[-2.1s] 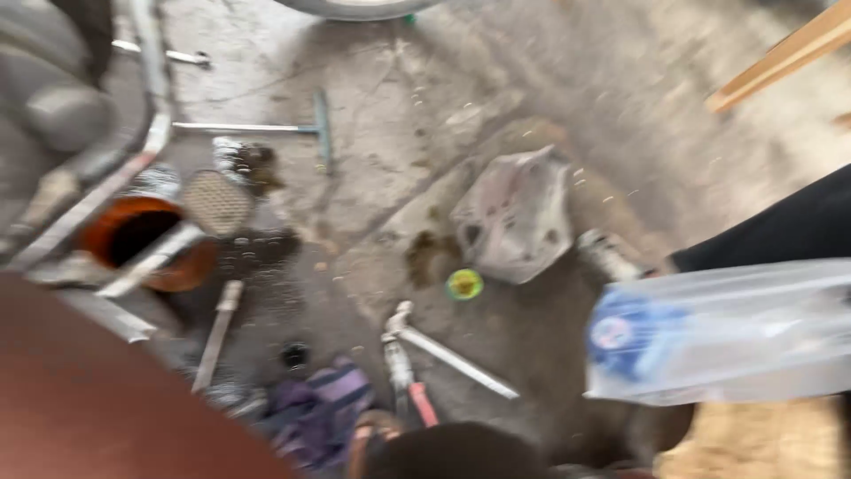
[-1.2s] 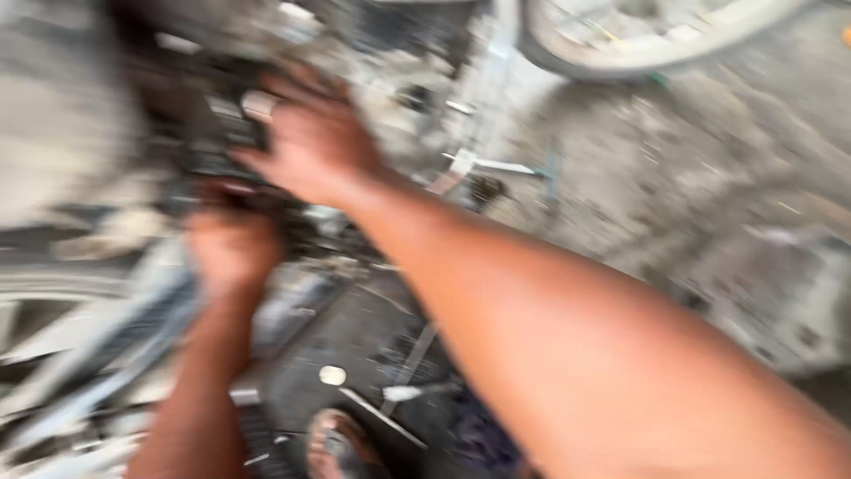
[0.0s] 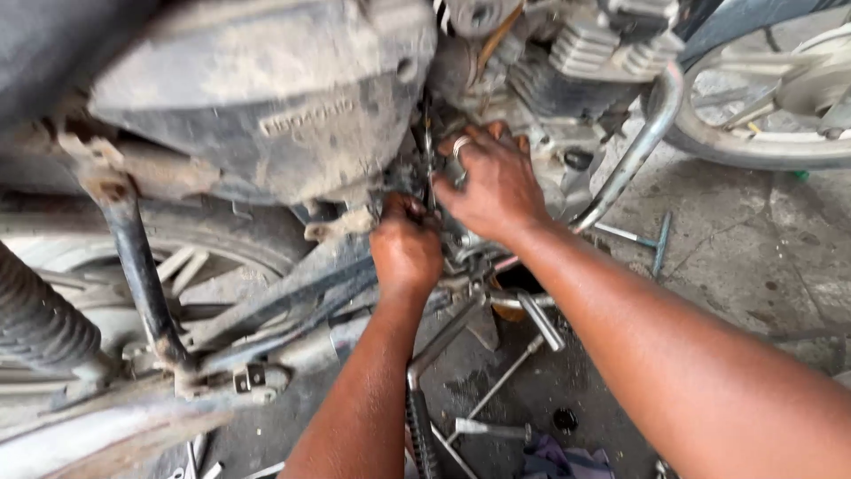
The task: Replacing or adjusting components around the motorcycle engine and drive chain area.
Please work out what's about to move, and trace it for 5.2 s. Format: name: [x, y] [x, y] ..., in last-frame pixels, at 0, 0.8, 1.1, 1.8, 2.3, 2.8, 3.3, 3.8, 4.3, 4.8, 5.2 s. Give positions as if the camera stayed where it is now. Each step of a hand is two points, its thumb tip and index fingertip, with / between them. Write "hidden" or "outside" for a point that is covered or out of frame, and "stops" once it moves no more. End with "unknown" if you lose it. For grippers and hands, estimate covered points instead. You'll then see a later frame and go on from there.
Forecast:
small brake light switch with metal spring: [428, 149] [425, 152] [428, 157] [428, 151] [429, 153] [429, 150] [423, 162] [426, 170] [426, 183] [437, 172] [430, 165]
left hand: [424, 213]/[413, 211] [423, 213]/[410, 211] [423, 213]/[412, 212] [425, 213]/[413, 211] [428, 216]/[414, 214] [427, 221]/[427, 212] [425, 221]/[424, 213] [428, 218]/[424, 212] [428, 217]/[426, 213] [433, 220]/[434, 213] [433, 210]/[431, 205]
right hand: [428, 182]/[449, 155] [430, 174]/[446, 147] [425, 188]/[445, 143] [422, 181]/[444, 142] [432, 180]/[443, 151] [423, 182]/[448, 165] [424, 177]/[443, 159] [431, 182]/[446, 174] [431, 179]/[447, 149] [432, 185]/[452, 147] [429, 175]/[453, 137]

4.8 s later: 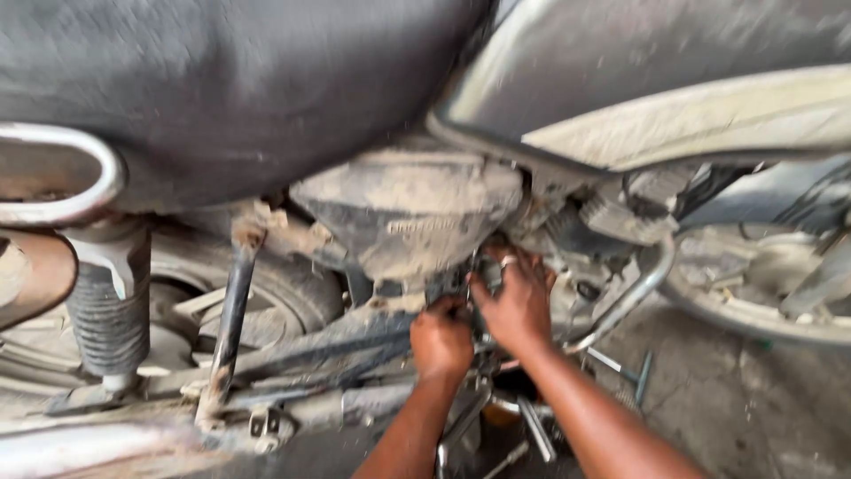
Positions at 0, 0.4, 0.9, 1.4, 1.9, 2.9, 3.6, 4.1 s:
right hand: [469, 277]/[492, 250] [470, 268]/[495, 243] [478, 271]/[499, 243] [480, 274]/[498, 247] [482, 312]/[467, 291] [480, 297]/[469, 282] [483, 297]/[479, 287] [485, 296]/[480, 288]

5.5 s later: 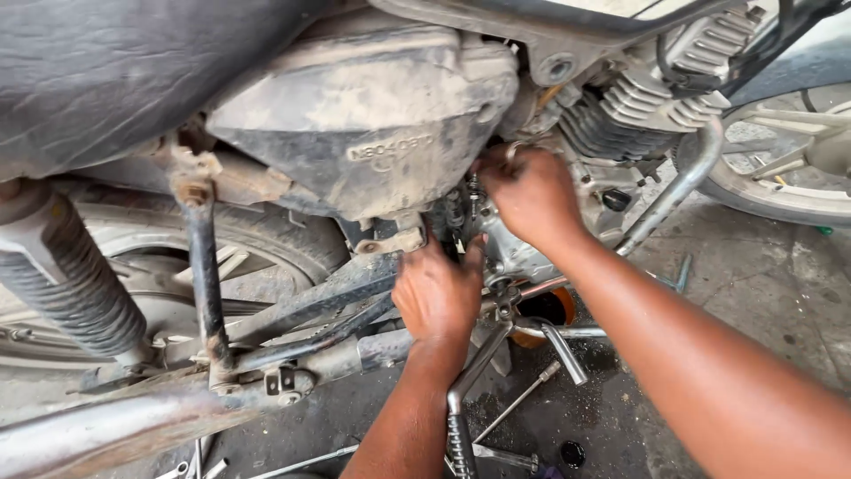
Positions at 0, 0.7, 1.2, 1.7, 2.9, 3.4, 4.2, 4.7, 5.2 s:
small brake light switch with metal spring: [473, 193] [474, 188] [469, 184] stops
left hand: [482, 239]/[433, 233] [479, 208]/[426, 193] [475, 200]/[422, 193] [470, 199]/[430, 198] [468, 199]/[431, 196] [473, 201]/[430, 199] [470, 197]/[423, 189] [467, 196]/[419, 191] [473, 195]/[425, 198]
right hand: [480, 170]/[477, 163] [474, 150]/[466, 151] [465, 152]/[461, 157] [470, 146]/[464, 151] [469, 146]/[460, 144] [468, 145]/[458, 147] [467, 145]/[458, 156] [464, 143]/[458, 148] [468, 142]/[463, 147]

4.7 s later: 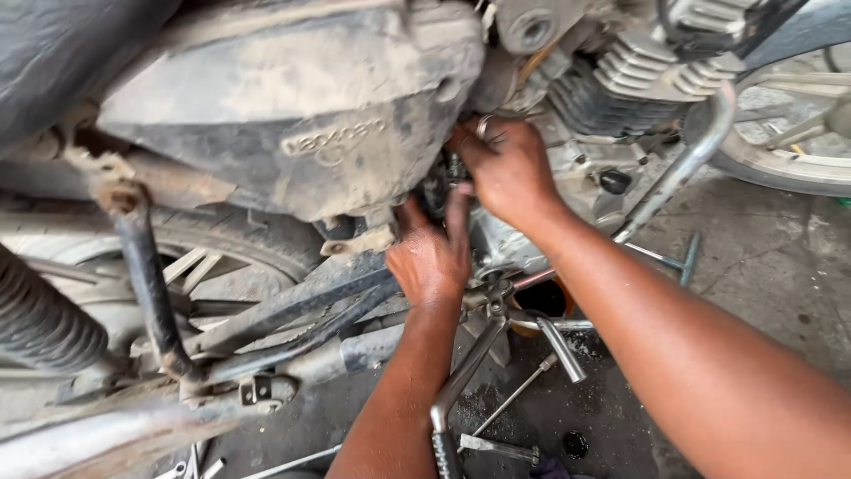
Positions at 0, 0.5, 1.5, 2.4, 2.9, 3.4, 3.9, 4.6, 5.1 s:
small brake light switch with metal spring: [456, 169] [461, 169] [466, 169] hidden hidden hidden hidden [467, 192] hidden
left hand: [461, 189]/[411, 185] [468, 188]/[418, 192] [463, 188]/[411, 187] [444, 197]/[399, 208] [458, 199]/[406, 175] [452, 223]/[439, 235] [460, 255]/[451, 263] [486, 212]/[433, 215] [469, 177]/[435, 183]
right hand: [454, 132]/[449, 138] [459, 132]/[454, 136] [459, 130]/[454, 134] [449, 131]/[453, 151] [454, 131]/[469, 163] [463, 130]/[475, 151] [449, 149]/[465, 167] [467, 151]/[462, 148] [467, 147]/[465, 154]

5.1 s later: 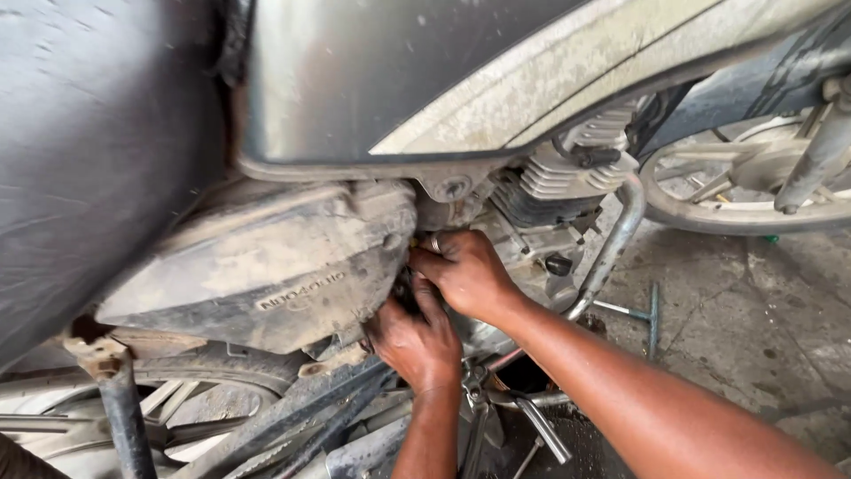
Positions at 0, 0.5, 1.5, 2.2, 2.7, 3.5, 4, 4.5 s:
left hand: [420, 279]/[391, 287] [419, 278]/[409, 269] [420, 277]/[406, 268] [439, 290]/[415, 264] [439, 300]/[420, 280] [437, 309]/[407, 278] [437, 305]/[422, 281] [435, 310]/[413, 279]

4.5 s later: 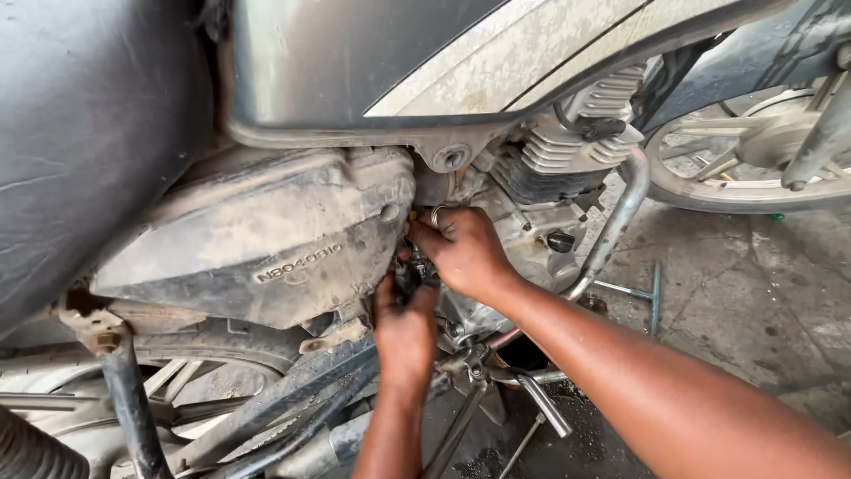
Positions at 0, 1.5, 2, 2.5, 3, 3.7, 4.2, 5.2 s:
small brake light switch with metal spring: [422, 269] [416, 268] [411, 268] [407, 260] [404, 252] stops
left hand: [428, 287]/[406, 258] [428, 288]/[412, 275] [427, 280]/[394, 257] [420, 258]/[399, 255] [416, 256]/[405, 251] [420, 255]/[395, 249] [417, 256]/[408, 251] [419, 254]/[404, 250]
right hand: [414, 227]/[415, 234] [403, 231]/[399, 226] [404, 228]/[399, 224] [402, 229]/[401, 231] stops

